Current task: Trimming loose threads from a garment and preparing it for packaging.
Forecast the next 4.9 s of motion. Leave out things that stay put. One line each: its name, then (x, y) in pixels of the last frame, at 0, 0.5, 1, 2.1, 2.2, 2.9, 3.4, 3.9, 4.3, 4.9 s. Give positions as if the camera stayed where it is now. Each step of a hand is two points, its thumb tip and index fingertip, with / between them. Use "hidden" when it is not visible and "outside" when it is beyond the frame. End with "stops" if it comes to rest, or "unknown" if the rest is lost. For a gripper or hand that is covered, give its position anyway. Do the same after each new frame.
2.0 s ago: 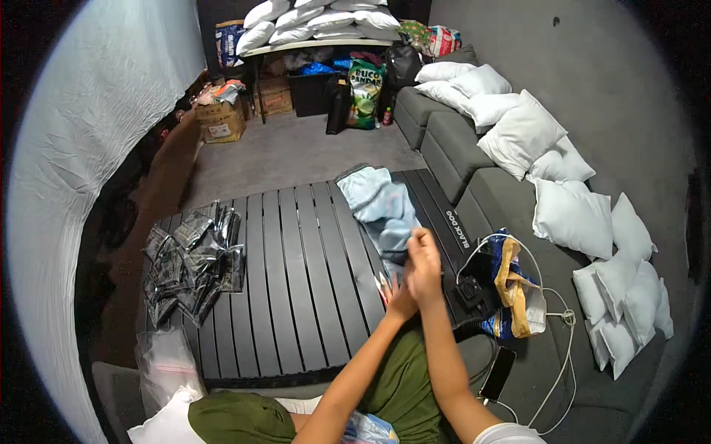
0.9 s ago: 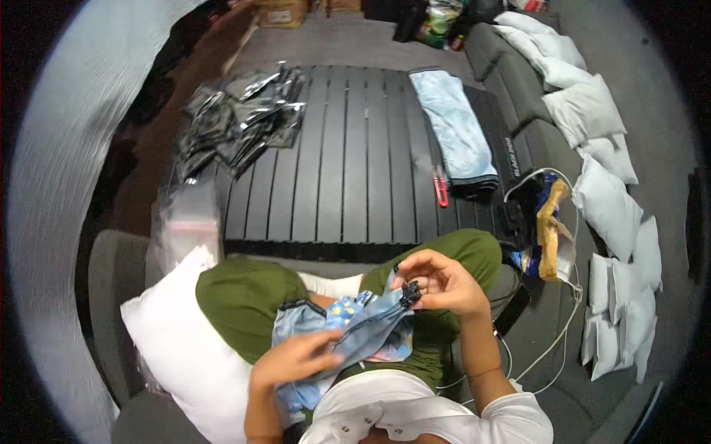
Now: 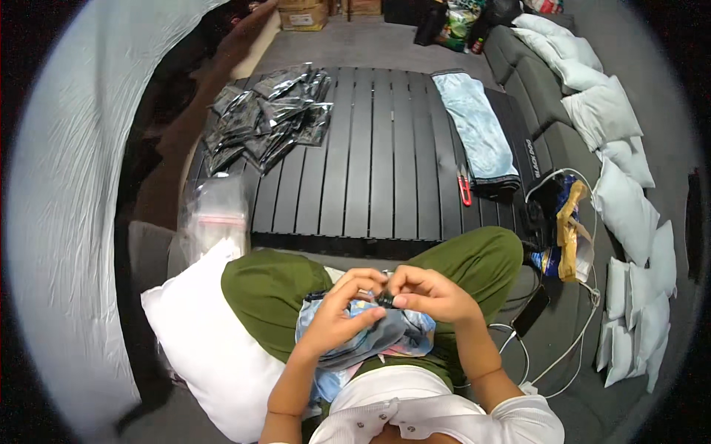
light blue fabric sleeve with black trim: (367, 331) (372, 321) (288, 198) (365, 298) (369, 295) (456, 260) (494, 293) (410, 325) (380, 353) (356, 368)
left hand: (383, 312)/(381, 291) (380, 282)/(379, 299) (161, 150)/(218, 169) (208, 336)/(221, 335) (227, 319)/(243, 319) (361, 275)/(353, 267) (415, 264)/(408, 253) (336, 391)/(346, 386) (402, 302)/(413, 299) (369, 331)/(373, 335)
right hand: (398, 301)/(398, 298) (389, 276)/(396, 229) (392, 256)/(402, 218) (519, 234)/(517, 236) (544, 230)/(541, 227) (569, 229)/(565, 228) (599, 288)/(595, 287) (480, 261)/(477, 269) (413, 305)/(412, 316) (397, 308)/(393, 316)

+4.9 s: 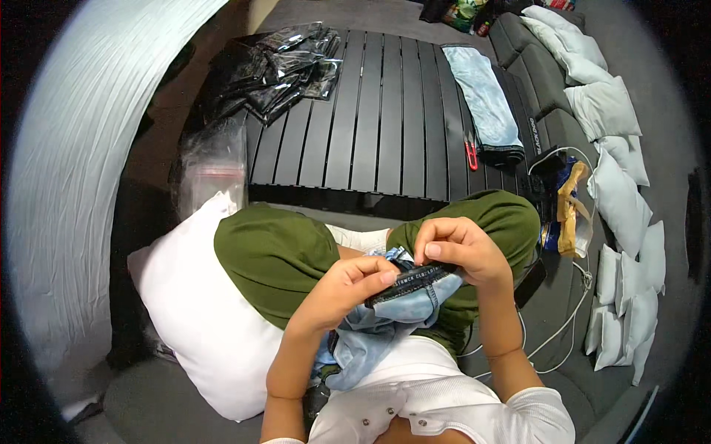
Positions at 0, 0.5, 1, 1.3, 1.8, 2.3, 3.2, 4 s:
light blue fabric sleeve with black trim: (380, 322) (381, 318) (392, 310) (393, 304) (398, 297) (397, 298) (376, 299) (381, 300)
red thread snips: (471, 152) (471, 152) (471, 152) (471, 152) (471, 152) (469, 150) (427, 177) (430, 245)
left hand: (393, 279)/(395, 285) (403, 282)/(408, 284) (415, 276)/(418, 266) (408, 272)/(411, 265) (409, 249)/(410, 250) (405, 247)/(412, 243) (370, 226)/(385, 230) (384, 226)/(398, 228)
right hand: (429, 248)/(422, 259) (447, 277)/(424, 250) (432, 259)/(436, 249) (438, 249)/(443, 242) (442, 243)/(447, 239) (462, 156)/(481, 155) (426, 181)/(428, 201) (412, 265)/(439, 251)

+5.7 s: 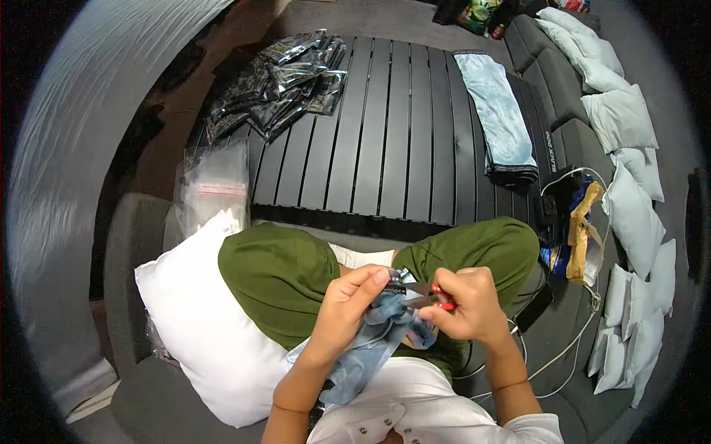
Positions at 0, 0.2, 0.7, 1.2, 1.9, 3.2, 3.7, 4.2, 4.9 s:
red thread snips: (433, 296) (430, 294) (432, 293) (431, 296) (442, 295) (439, 297) (433, 301) (463, 288) (450, 267)
left hand: (381, 272)/(399, 276) (384, 274)/(400, 279) (382, 275)/(401, 279) (383, 277)/(398, 281) (388, 289)/(399, 287) (386, 287)/(395, 297) (386, 286)/(394, 298) (390, 284)/(396, 299) (396, 290)/(402, 295)
right hand: (415, 317)/(447, 299) (411, 317)/(445, 296) (413, 313)/(444, 296) (412, 314)/(445, 298) (422, 313)/(462, 299) (420, 314)/(455, 298) (419, 319)/(457, 299) (437, 308)/(482, 291) (413, 277)/(445, 273)

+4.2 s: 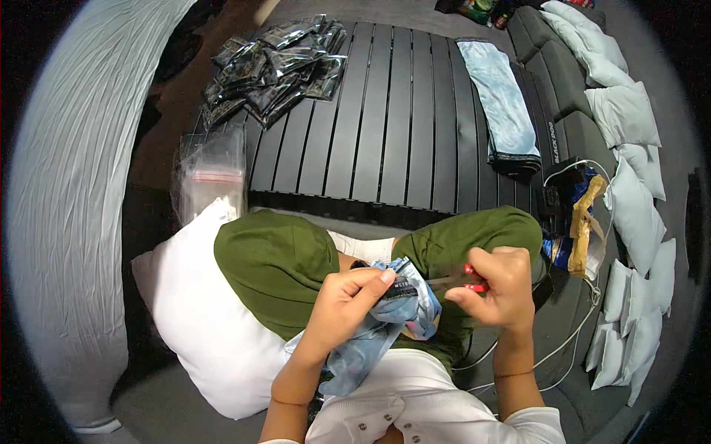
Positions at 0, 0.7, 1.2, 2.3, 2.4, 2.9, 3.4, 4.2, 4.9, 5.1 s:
light blue fabric sleeve with black trim: (370, 337) (371, 338) (363, 345) (361, 319) (362, 318) (362, 326) (364, 331) stops
red thread snips: (467, 280) (453, 257) (411, 286) (453, 240) (458, 244) (413, 286) (421, 242) (415, 244) (434, 279) (433, 275)
left hand: (389, 274)/(395, 290) (396, 280)/(402, 286) (386, 281)/(387, 294) (343, 272)/(318, 280) (338, 263)/(323, 257) (345, 262)/(337, 223) (381, 285)/(381, 259) (380, 282)/(376, 271) (376, 296)/(376, 283) (373, 296)/(377, 275)
right hand: (438, 300)/(485, 282) (414, 267)/(447, 263) (404, 280)/(421, 271) (407, 270)/(443, 261) (411, 266)/(446, 262) (381, 289)/(405, 275) (394, 259)/(393, 264) (392, 262)/(395, 273) (434, 292)/(439, 284) (417, 295)/(432, 281)

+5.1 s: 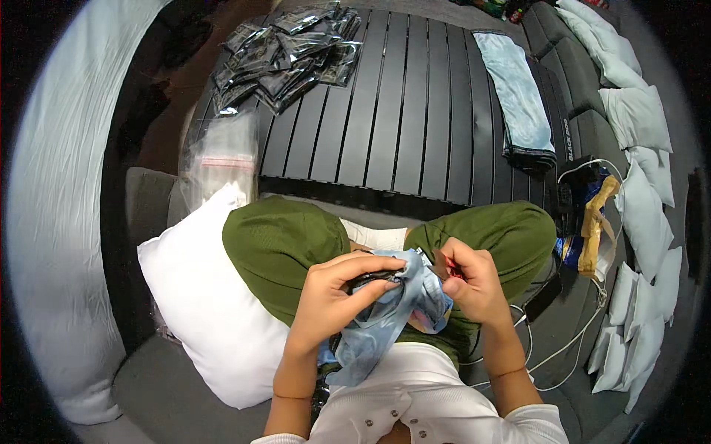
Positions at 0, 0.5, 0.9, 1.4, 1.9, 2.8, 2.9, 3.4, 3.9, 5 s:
light blue fabric sleeve with black trim: (378, 324) (378, 321) (378, 320) (377, 322) (376, 323) (378, 315) (375, 306) hidden (170, 115) (327, 320)
red thread snips: (450, 268) (489, 248) (442, 265) (429, 271) (441, 268) (463, 261) (450, 266) (443, 254) (361, 273) (396, 233)
left hand: (388, 287)/(393, 265) (390, 288)/(390, 248) (393, 280)/(389, 236) (391, 276)/(376, 219) (391, 273)/(376, 220) (374, 260)/(385, 239) (355, 248)/(373, 229) unknown
right hand: (434, 288)/(448, 273) (469, 246)/(468, 253) (424, 287)/(446, 261) (404, 289)/(438, 270) unknown

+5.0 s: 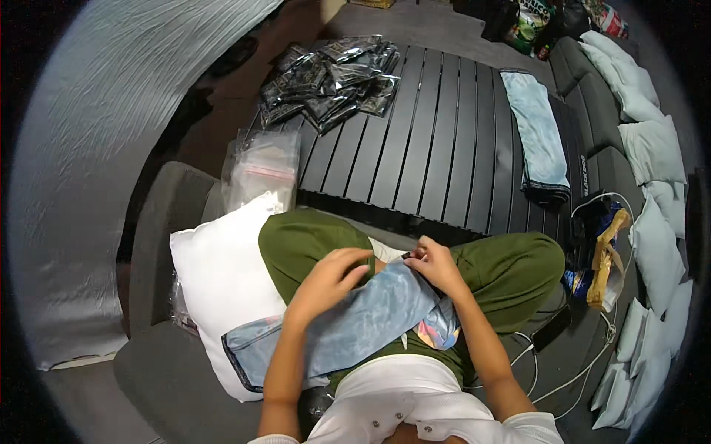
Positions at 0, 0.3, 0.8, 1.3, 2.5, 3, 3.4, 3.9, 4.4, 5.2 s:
light blue fabric sleeve with black trim: (344, 327) (353, 322) (365, 314) (360, 314) (320, 311) (321, 312) (324, 312) (327, 311) stops
red thread snips: (418, 254) (480, 259) (498, 247) (498, 250) (494, 291) (497, 287) (494, 260) (488, 297) (457, 281) (444, 277)
left hand: (358, 264)/(360, 250) (430, 249)/(439, 253) (428, 259)/(410, 265) (409, 266)/(399, 247) (407, 289)/(412, 248) (426, 295)/(429, 271) (431, 294)/(428, 286) (426, 293)/(428, 275) (420, 271)/(422, 267) (419, 263)/(426, 260)
right hand: (411, 264)/(423, 257) (450, 272)/(474, 265) (467, 267)/(489, 260) (461, 272)/(489, 263) (438, 271)/(470, 284) (441, 273)/(474, 285) (449, 265)/(481, 267) (456, 325)/(485, 294) (445, 294)/(461, 281) (432, 284)/(459, 285)

